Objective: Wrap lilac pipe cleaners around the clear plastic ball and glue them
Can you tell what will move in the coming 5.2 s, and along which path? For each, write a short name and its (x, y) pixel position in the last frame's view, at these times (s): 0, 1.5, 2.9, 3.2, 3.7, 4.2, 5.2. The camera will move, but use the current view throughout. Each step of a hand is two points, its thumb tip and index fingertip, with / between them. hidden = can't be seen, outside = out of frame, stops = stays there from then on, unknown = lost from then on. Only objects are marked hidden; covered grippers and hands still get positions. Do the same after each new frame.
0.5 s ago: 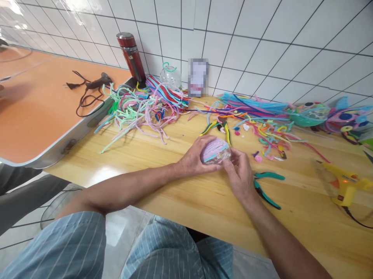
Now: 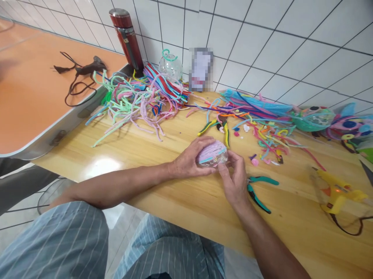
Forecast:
clear plastic ball wrapped in lilac pipe cleaners: (212, 155) (214, 156) (215, 157) (216, 159) (218, 157) (231, 159) (229, 161)
pinkish-red pipe cleaner: (307, 151) (307, 151) hidden (302, 108) (246, 134) stops
left hand: (215, 172)/(217, 141) (215, 173)/(218, 143) (219, 177)/(216, 140) (219, 179)/(219, 144) (220, 184)/(217, 139) (216, 177)/(215, 137) (221, 185)/(218, 142)
right hand: (220, 163)/(226, 152) (227, 162)/(229, 151) (301, 128)/(301, 127) (290, 133)/(285, 123) (218, 166)/(226, 149) (243, 171)/(241, 147) (245, 170)/(234, 150)

